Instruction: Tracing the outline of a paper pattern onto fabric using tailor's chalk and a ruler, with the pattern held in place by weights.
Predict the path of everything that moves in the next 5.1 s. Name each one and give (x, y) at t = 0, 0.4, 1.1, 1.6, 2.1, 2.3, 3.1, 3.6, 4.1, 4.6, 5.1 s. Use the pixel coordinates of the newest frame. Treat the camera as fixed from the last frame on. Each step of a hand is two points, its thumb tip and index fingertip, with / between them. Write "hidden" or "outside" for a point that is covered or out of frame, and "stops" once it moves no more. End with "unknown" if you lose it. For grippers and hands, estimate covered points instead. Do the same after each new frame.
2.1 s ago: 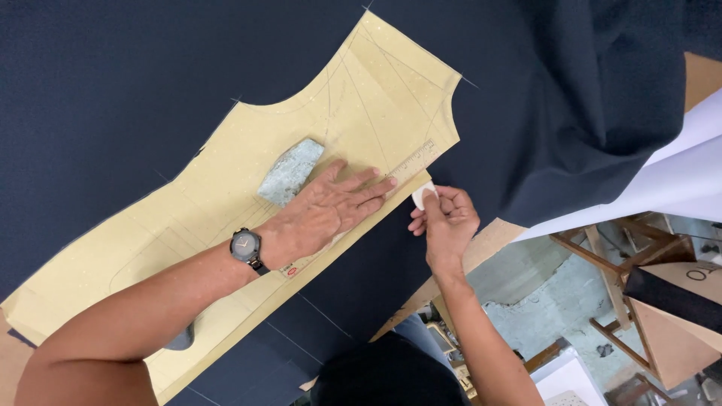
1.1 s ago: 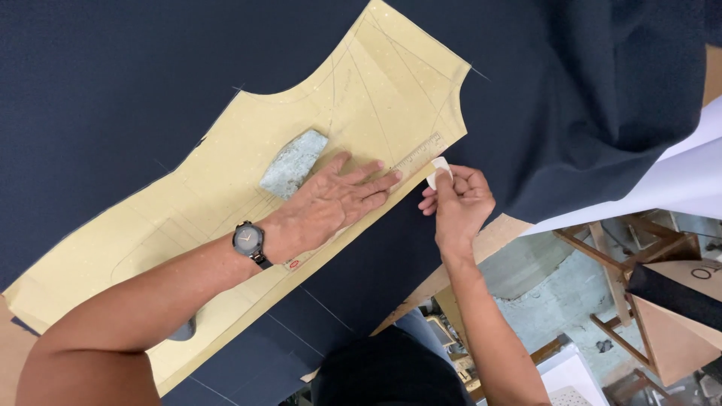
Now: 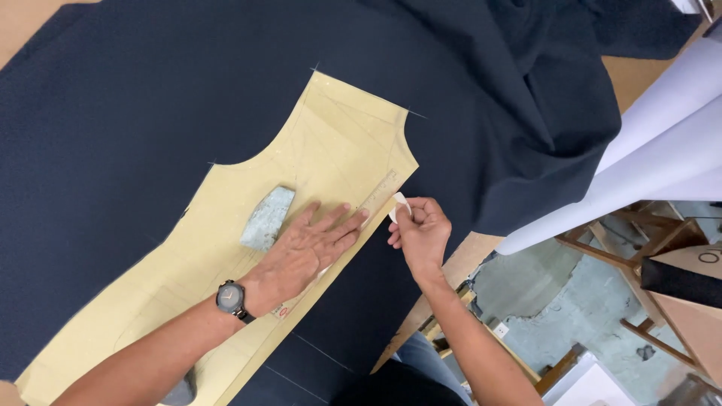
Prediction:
white tailor's chalk: (399, 206) (399, 206) (399, 207) (398, 207) (399, 207) (399, 206) (399, 206) (400, 206) (400, 207) (398, 207) (421, 174)
clear plastic ruler: (338, 245) (360, 219) (381, 192) (388, 189) (389, 180) (389, 180) (390, 184) (392, 181) stops
left hand: (313, 264)/(357, 233) (331, 246)/(381, 206) (351, 231)/(398, 179) (361, 226)/(403, 170) (385, 152)/(402, 120) (382, 169)/(408, 131) (359, 227)/(398, 176) (362, 226)/(400, 175) stops
right hand: (400, 208)/(400, 207) (401, 207)/(399, 206) (400, 207)/(400, 207) (401, 208)/(400, 206) (398, 205)/(399, 207) (400, 204)/(400, 206) (399, 208)/(399, 206) (399, 208)/(399, 206) (400, 208)/(399, 206) (399, 209)/(399, 207) (425, 177)/(426, 176)

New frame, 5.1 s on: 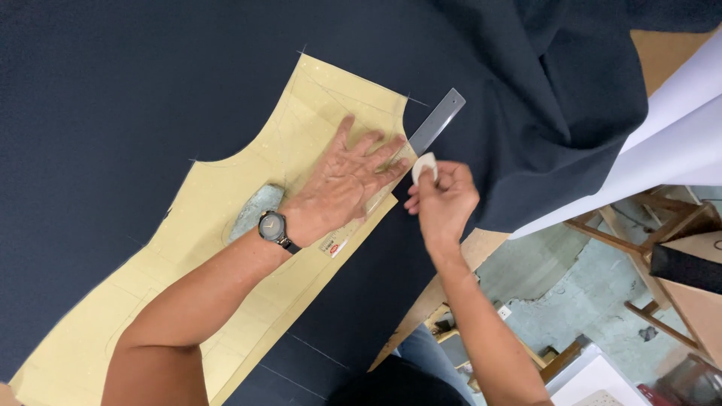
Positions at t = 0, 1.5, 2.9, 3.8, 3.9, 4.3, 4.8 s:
white tailor's chalk: (424, 167) (414, 176) (417, 184) (450, 159) (456, 162) (478, 138) (427, 108)
left hand: (358, 219)/(403, 167) (360, 218)/(401, 171) (360, 222)/(401, 170) (379, 193)/(403, 168) (383, 186)/(403, 166) (366, 219)/(374, 183) (379, 257)/(345, 224)
right hand: (428, 170)/(429, 169) (411, 187)/(416, 168) (416, 186)/(423, 176) (455, 159)/(461, 148) (460, 161)/(460, 151) (447, 124)/(451, 113) (409, 108)/(391, 90)

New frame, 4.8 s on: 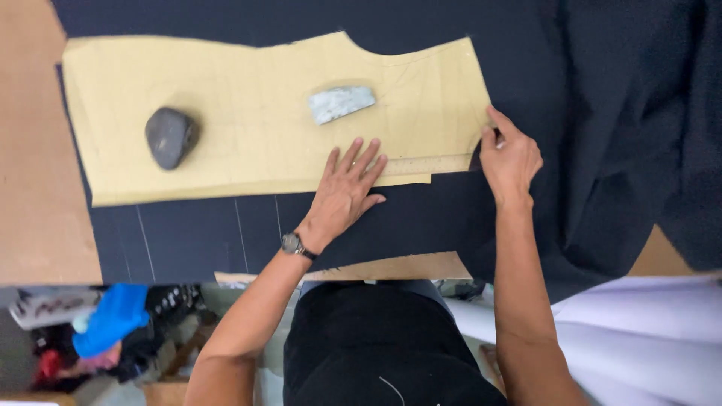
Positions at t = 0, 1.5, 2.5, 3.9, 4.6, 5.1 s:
white tailor's chalk: (500, 143) (495, 169) (466, 150) hidden (380, 167) (325, 161)
clear plastic ruler: (434, 164) (419, 166) (401, 158) (362, 139) (302, 158) (266, 168)
pale green stone: (342, 104) (342, 104) (342, 104) (378, 166) (391, 166) (391, 166)
left hand: (384, 201)/(386, 159) (394, 187)/(385, 162) (317, 206)/(310, 174) (323, 179)/(320, 152) (265, 200)/(253, 180) (208, 201)/(199, 185)
right hand: (490, 133)/(491, 111) (465, 177)/(469, 161) (439, 171)/(445, 160) (355, 188)/(356, 157) (357, 166)/(353, 151) (306, 165)/(300, 153)

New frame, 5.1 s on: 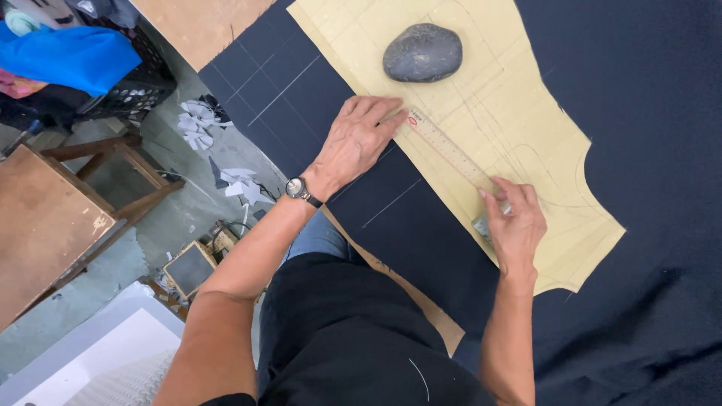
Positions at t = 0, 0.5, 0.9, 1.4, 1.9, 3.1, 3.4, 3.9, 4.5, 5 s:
white tailor's chalk: (505, 209) (488, 141) (482, 144) (475, 149) (468, 154) (584, 238) (584, 217) (583, 200) (569, 195) (568, 194)
clear plastic ruler: (459, 161) (470, 165) (470, 165) (470, 165) (470, 165) (497, 178) (500, 176) (495, 172) (490, 170) (496, 169)
dark rounded stone: (422, 53) (422, 53) (421, 55) (375, 78) (372, 73) stops
left hand: (393, 131)/(406, 114) (365, 51)/(390, 30) (348, 28)/(371, 19) (339, 36)/(371, 18) (352, 35)/(381, 12) (540, 262)/(543, 220) (541, 258)/(553, 216) (541, 252)/(554, 210) stops
right hand: (484, 192)/(493, 181) (458, 124)/(477, 86) (424, 90)/(426, 19) (375, 109)/(390, 46) (433, 138)/(445, 127) (601, 241)/(590, 228) (576, 221)/(592, 205) (576, 197)/(582, 186) (573, 196)/(566, 190) (572, 195)/(566, 189)

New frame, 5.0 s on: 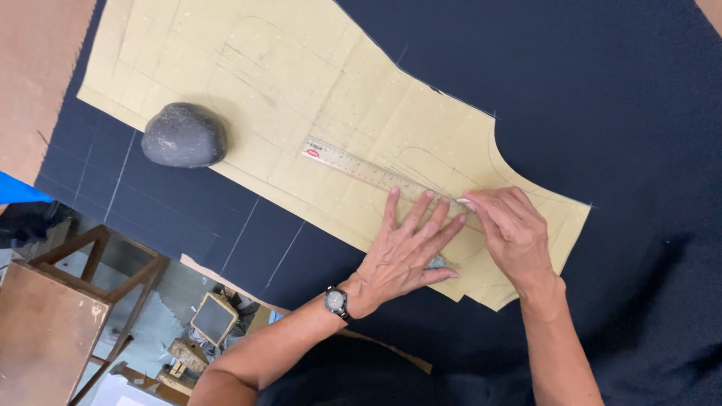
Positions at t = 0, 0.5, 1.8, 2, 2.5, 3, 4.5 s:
white tailor's chalk: (466, 202) (466, 200) (467, 200) (467, 199) (535, 155) (507, 170) hidden
yellow paper pattern: (341, 130) (341, 130) (341, 130) (341, 130) (341, 130) (331, 126) (326, 139)
right hand: (473, 202)/(461, 198) (472, 198)/(462, 194) (472, 198)/(464, 193) (471, 200)/(463, 192) (541, 159)/(539, 141) (502, 175)/(491, 171) (467, 185)/(452, 177)

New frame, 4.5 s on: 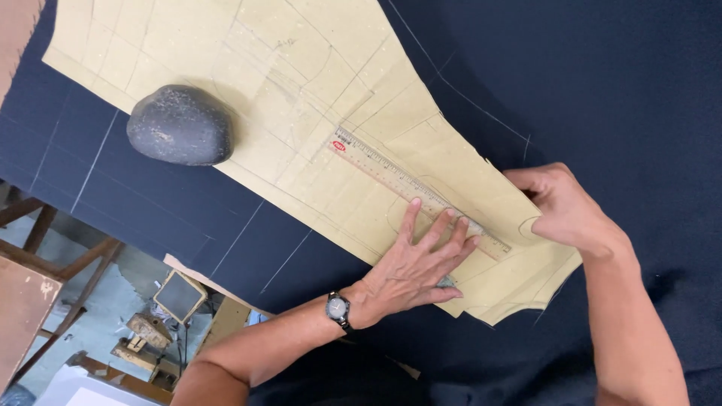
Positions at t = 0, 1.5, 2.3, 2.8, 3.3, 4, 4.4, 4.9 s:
clear plastic ruler: (420, 196) (345, 153) (348, 147) (348, 147) (349, 144) (345, 143) (345, 147) (339, 145)
yellow paper pattern: (350, 141) (306, 158) (302, 150) (306, 148) (312, 143) (288, 145) (284, 150) (285, 158)
left hand: (460, 296)/(478, 236) (397, 188)/(308, 115) (393, 184)/(312, 107) (393, 184)/(312, 106) (403, 178)/(310, 108) (390, 184)/(310, 107) (391, 186)/(311, 108) (381, 180)/(300, 101)
right hand: (494, 208)/(479, 197) (426, 189)/(428, 172) (424, 194)/(431, 178) (427, 191)/(432, 170) (433, 162)/(433, 158) (373, 143)/(369, 111) (351, 122)/(348, 102) (352, 116)/(354, 95)

